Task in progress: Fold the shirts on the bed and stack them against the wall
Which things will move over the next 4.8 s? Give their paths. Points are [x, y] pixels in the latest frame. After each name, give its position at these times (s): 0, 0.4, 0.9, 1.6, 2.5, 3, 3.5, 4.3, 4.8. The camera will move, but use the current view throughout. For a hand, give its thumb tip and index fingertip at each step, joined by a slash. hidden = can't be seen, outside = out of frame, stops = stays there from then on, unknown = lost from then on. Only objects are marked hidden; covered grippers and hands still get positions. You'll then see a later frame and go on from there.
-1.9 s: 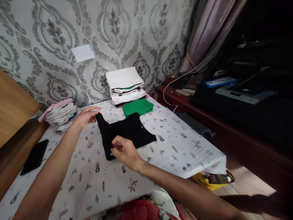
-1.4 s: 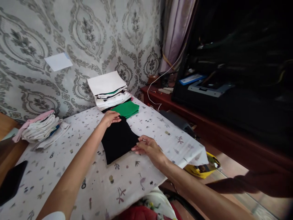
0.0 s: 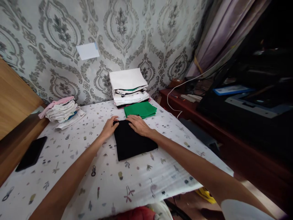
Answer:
black sleeveless shirt: [134, 141] [134, 141] [133, 138] [131, 140] [131, 138] [114, 152] [116, 145] [118, 150] [118, 150]
left hand: [118, 123]/[119, 118] [116, 122]/[116, 123] [114, 125]/[113, 123] [119, 122]/[115, 123] [118, 146]/[113, 145] [86, 167]/[89, 166] [94, 176]/[97, 167] [89, 159]/[90, 157] [96, 154]/[93, 158]
right hand: [130, 123]/[125, 120] [128, 123]/[126, 122] [125, 123]/[124, 122] [122, 124]/[121, 121] [123, 126]/[123, 124] [112, 145]/[110, 136] [117, 170]/[108, 157] [120, 135]/[115, 128] [121, 133]/[125, 132]

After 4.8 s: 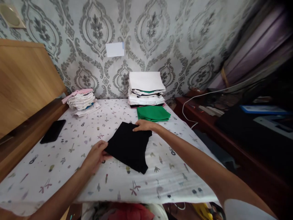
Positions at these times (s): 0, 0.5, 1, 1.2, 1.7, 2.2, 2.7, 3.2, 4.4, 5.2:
black sleeveless shirt: [130, 145] [142, 131] [153, 112] [154, 112] [153, 112] [155, 111] [157, 111] [155, 114] [158, 106] [150, 113]
left hand: [112, 143]/[108, 147] [132, 132]/[128, 124] [145, 110]/[142, 107] [143, 110]/[140, 107] [142, 108]/[139, 106] [146, 117]/[149, 116] [152, 122]/[153, 120] [147, 107]/[143, 108] [151, 102]/[149, 92] unknown
right hand: [133, 130]/[137, 131] [156, 119]/[153, 119] [166, 108]/[168, 111] [166, 109]/[168, 112] [167, 109]/[166, 110] [170, 120]/[165, 114] [175, 120]/[170, 118] [166, 112]/[168, 113] [174, 107]/[171, 108] [163, 113]/[165, 116]

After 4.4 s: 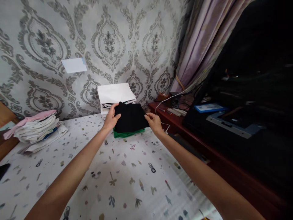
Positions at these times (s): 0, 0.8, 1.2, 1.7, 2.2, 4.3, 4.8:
black sleeveless shirt: [130, 117] [124, 126] [122, 123] [122, 122] [119, 123] hidden [121, 123]
pink polo shirt: [31, 119] [31, 119] [31, 119] [31, 119] [31, 119] [52, 127] [85, 206]
right hand: [144, 116]/[143, 117] [136, 123]/[139, 127] [134, 120]/[134, 123] [123, 122]/[123, 116] [126, 122]/[125, 118] unknown

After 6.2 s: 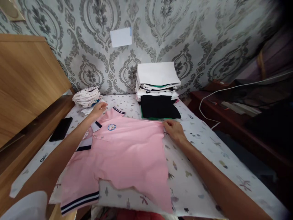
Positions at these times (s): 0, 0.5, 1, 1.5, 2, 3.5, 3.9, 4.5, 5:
left hand: [107, 107]/[107, 106] [100, 115]/[100, 116] [109, 112]/[106, 111] [114, 108]/[114, 106] [158, 131]/[160, 127] [67, 194]/[73, 202] [82, 165]/[75, 169] [77, 146]/[77, 145] [74, 144]/[69, 143]
right hand: [163, 122]/[164, 127] [163, 122]/[163, 124] [160, 123]/[159, 124] [161, 118]/[159, 118] [160, 146]/[165, 150] [159, 204]/[159, 193] unknown

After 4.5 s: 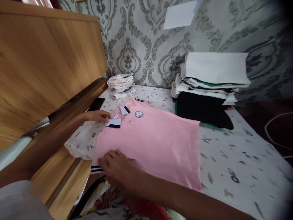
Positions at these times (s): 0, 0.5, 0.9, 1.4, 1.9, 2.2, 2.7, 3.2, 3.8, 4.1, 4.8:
pink polo shirt: [151, 142] [149, 142] [150, 142] [150, 143] [146, 144] [147, 145] [145, 145] [148, 144] [151, 149] [151, 148] [144, 146]
left hand: [109, 123]/[108, 122] [107, 120]/[102, 119] [104, 134]/[104, 136] [101, 134]/[98, 133] [135, 97]/[132, 100] [137, 99]/[135, 98] [140, 99]/[136, 94] [140, 90]/[136, 88] [131, 116]/[128, 113] [124, 110]/[124, 110] [122, 106]/[123, 104]
right hand: [106, 172]/[101, 164] [100, 172]/[100, 170] [110, 161]/[109, 160] [119, 171]/[115, 168] [186, 124]/[180, 120] [190, 122]/[186, 119] [191, 123]/[190, 122] [199, 120]/[193, 121] [204, 142]/[193, 139] [199, 142]/[188, 138] [144, 103]/[139, 101]

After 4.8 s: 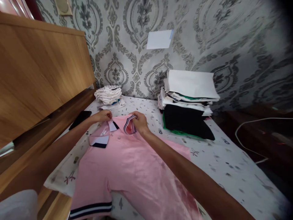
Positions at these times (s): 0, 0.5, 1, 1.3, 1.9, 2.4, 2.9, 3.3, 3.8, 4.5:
pink polo shirt: [135, 168] [134, 165] [135, 164] [135, 165] [135, 164] [135, 163] [136, 171] [136, 170] [139, 175] [139, 176]
left hand: [110, 121]/[111, 119] [114, 119]/[113, 119] [114, 117]/[112, 117] [112, 119]/[110, 119] [111, 120]/[109, 120] [111, 119]/[109, 118] [109, 118]/[111, 118] [131, 133]/[132, 133] [137, 135]/[137, 135] [133, 139]/[134, 142]
right hand: [133, 118]/[128, 116] [136, 112]/[135, 115] [133, 112]/[135, 111] [135, 118]/[134, 117] [140, 108]/[141, 110] [134, 111]/[135, 115] [120, 147]/[118, 145] [163, 154]/[159, 148] [188, 162]/[181, 158] [197, 169]/[187, 165]

